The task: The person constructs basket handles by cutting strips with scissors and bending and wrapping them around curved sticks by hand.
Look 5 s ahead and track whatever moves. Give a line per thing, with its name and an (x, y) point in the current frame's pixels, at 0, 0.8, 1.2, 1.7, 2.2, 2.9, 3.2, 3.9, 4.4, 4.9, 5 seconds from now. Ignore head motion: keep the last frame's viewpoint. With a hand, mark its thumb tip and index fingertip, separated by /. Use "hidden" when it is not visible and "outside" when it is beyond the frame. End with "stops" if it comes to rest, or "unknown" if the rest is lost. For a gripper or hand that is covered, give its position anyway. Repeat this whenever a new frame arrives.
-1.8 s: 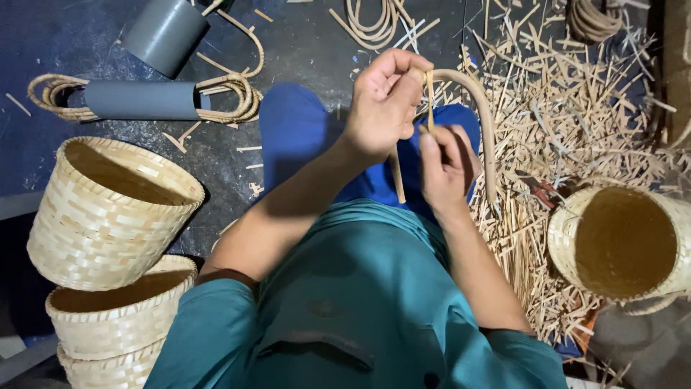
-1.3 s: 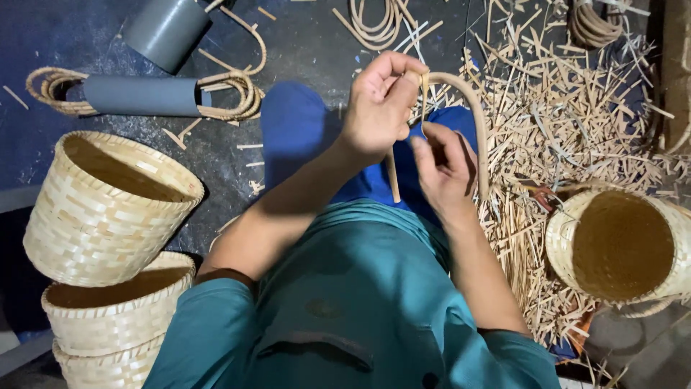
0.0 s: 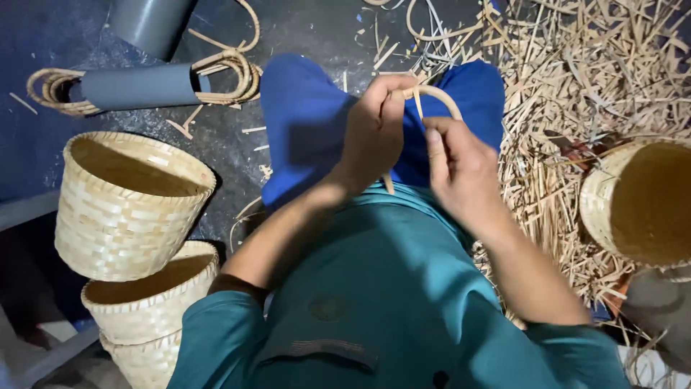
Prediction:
U-shaped rattan handle stick: (424, 90) (404, 119) (419, 121) (413, 112) (410, 123) (400, 115) (401, 120) (385, 124) (382, 115) (374, 115) (375, 115)
thin yellow binding strip: (419, 108) (405, 133) (421, 103) (410, 132) (423, 104) (409, 136) (409, 98) (398, 135) (386, 128) (395, 127) (395, 130)
left hand: (397, 90)/(409, 81) (390, 117)/(392, 120) (408, 117)/(409, 120) (397, 108)/(405, 105) (402, 122)/(404, 119) (382, 111)/(391, 107) (392, 119)/(392, 114) (372, 120)/(376, 112) stops
right hand: (430, 131)/(428, 123) (414, 145)/(409, 143) (430, 86)/(434, 86) (416, 161)/(411, 154) (428, 84)/(434, 89) (416, 160)/(413, 169) (407, 73)/(419, 82) (402, 140)/(401, 146) (397, 155)/(394, 149) (398, 142)/(397, 148) (397, 147)/(396, 155)

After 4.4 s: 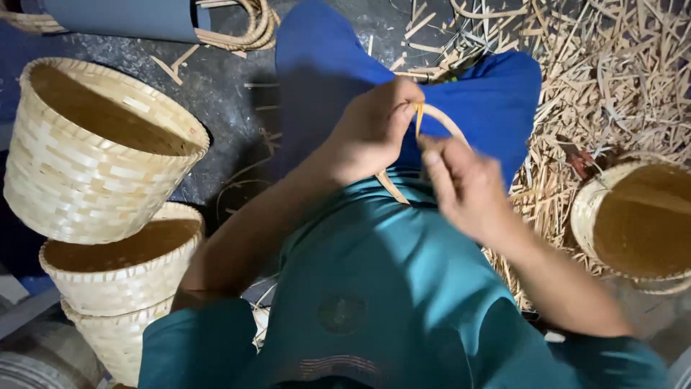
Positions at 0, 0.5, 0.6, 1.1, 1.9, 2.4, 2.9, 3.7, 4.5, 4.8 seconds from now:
U-shaped rattan handle stick: (419, 108) (408, 106) (409, 105) (415, 119) (409, 113) (401, 120) (394, 117) (391, 115) (389, 109) (411, 95)
thin yellow binding strip: (418, 123) (418, 119) (417, 122) (452, 96) (421, 116) (408, 127) (409, 132) (404, 129) (413, 113) (430, 123)
left hand: (408, 106)/(413, 103) (407, 109)/(416, 98) (406, 111)/(415, 100) (411, 120)/(415, 107) (405, 122)/(405, 108) (399, 117)/(406, 109) (396, 112)/(392, 111) (393, 106)/(396, 108) (399, 104)/(400, 106) (426, 94)/(432, 94)
right hand: (425, 158)/(421, 149) (418, 136)/(413, 142) (416, 142)/(412, 150) (489, 75)/(490, 73) (444, 130)/(464, 118) (415, 143)/(411, 147) (417, 164)/(420, 156) (416, 161)/(422, 153) (472, 124)/(459, 107) (424, 159)/(417, 154)

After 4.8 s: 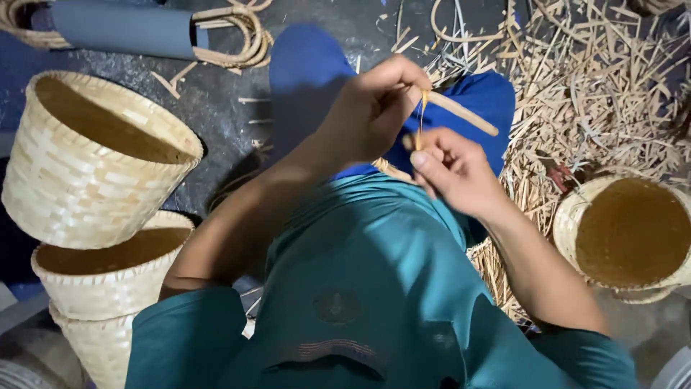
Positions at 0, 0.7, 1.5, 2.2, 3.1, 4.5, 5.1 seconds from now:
U-shaped rattan handle stick: (402, 93) (432, 105) (449, 93) (442, 81) (439, 90) (477, 87) (457, 125)
thin yellow binding strip: (421, 121) (453, 109) (462, 108) (458, 106) (454, 106) (489, 107) (490, 116)
left hand: (416, 92)/(421, 91) (441, 102)/(450, 91) (455, 97)/(467, 82) (449, 86)/(460, 71) (445, 93)/(453, 85) (493, 110)/(520, 89) (473, 125)/(476, 127)
right hand: (416, 155)/(410, 152) (476, 131)/(479, 126) (477, 124)/(462, 108) (461, 138)/(455, 135) (461, 138)/(462, 146) (498, 120)/(488, 122) (504, 108)/(498, 110)

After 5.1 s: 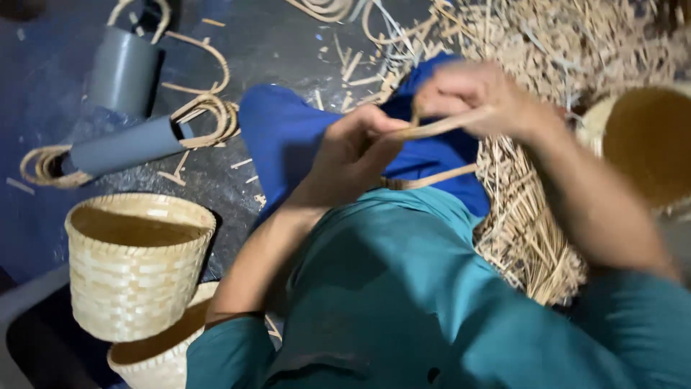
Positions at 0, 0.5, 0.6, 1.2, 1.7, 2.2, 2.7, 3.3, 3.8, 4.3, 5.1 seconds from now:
U-shaped rattan handle stick: (383, 140) (355, 118) (367, 120) (373, 126) (353, 165) (365, 173) (366, 177) (371, 183) (370, 187) (364, 178) (369, 191)
thin yellow binding strip: (416, 119) (390, 125) (398, 120) (423, 118) (380, 110) (402, 115) (401, 120) (415, 121) (414, 120) (391, 119) (404, 121)
scissors with yellow-green handles: hidden hidden hidden hidden hidden (461, 199) (500, 199) (468, 142) (459, 144) (510, 177) (532, 172)
left hand: (394, 137)/(401, 135) (382, 122)/(380, 107) (389, 122)/(388, 105) (374, 124)/(381, 112) (371, 125)/(378, 126) (391, 134)/(397, 132) (392, 139)/(397, 139) (404, 146)/(410, 143) (406, 146)/(409, 142) (386, 142)/(394, 141) (382, 155)/(385, 149)
right hand: (422, 108)/(421, 111) (418, 155)/(412, 145) (426, 144)/(417, 138) (516, 119)/(525, 116) (546, 157)/(558, 146) (462, 213)/(472, 207) (490, 220)/(509, 211) (454, 176)/(467, 162) (440, 172)/(459, 160) (499, 193)/(516, 193) (400, 121)/(408, 129)

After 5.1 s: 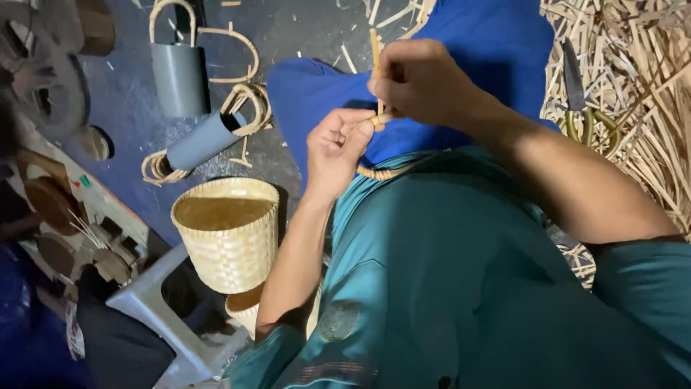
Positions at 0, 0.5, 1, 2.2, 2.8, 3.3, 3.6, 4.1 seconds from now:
thin yellow binding strip: (378, 81) (368, 122) (367, 116) (381, 132) (374, 141) (376, 137) (372, 135) (372, 134)
left hand: (368, 125)/(373, 115) (361, 131)/(366, 124) (362, 133)/(367, 124) (365, 137)/(372, 127) stops
right hand: (373, 83)/(386, 88) (382, 138)/(375, 111) (377, 129)/(376, 120) (393, 122)/(392, 117) (378, 137)/(383, 129) (383, 127)/(385, 123) (377, 145)/(384, 131) (379, 138)/(378, 133)

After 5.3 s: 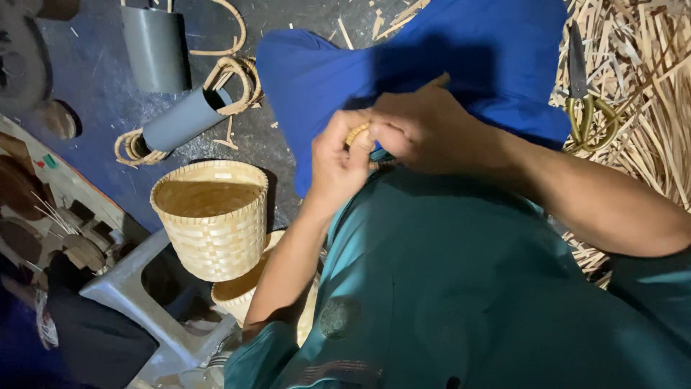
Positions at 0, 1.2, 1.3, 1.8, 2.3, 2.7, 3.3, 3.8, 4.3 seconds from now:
U-shaped rattan handle stick: (362, 151) (349, 112) (359, 101) (406, 57) (364, 142) (352, 166) (364, 168) (357, 167) (381, 209)
thin yellow binding strip: (357, 132) (347, 90) (355, 80) (391, 60) (364, 169) (361, 183) (357, 204) (353, 237) (347, 282)
left hand: (373, 131)/(374, 121) (348, 107)/(340, 109) (360, 99)/(353, 100) (404, 107)/(399, 81) (341, 193)/(352, 177) (341, 216)/(350, 202) (323, 224)/(336, 216) (325, 236)/(339, 221) (316, 311)/(327, 279)
right hand: (380, 133)/(388, 133) (378, 130)/(366, 107) (381, 123)/(367, 96) (403, 68)/(407, 64) (379, 170)/(382, 163) (368, 205)/(360, 199) (390, 200)/(404, 199) (365, 224)/(385, 212) (371, 303)/(396, 287)

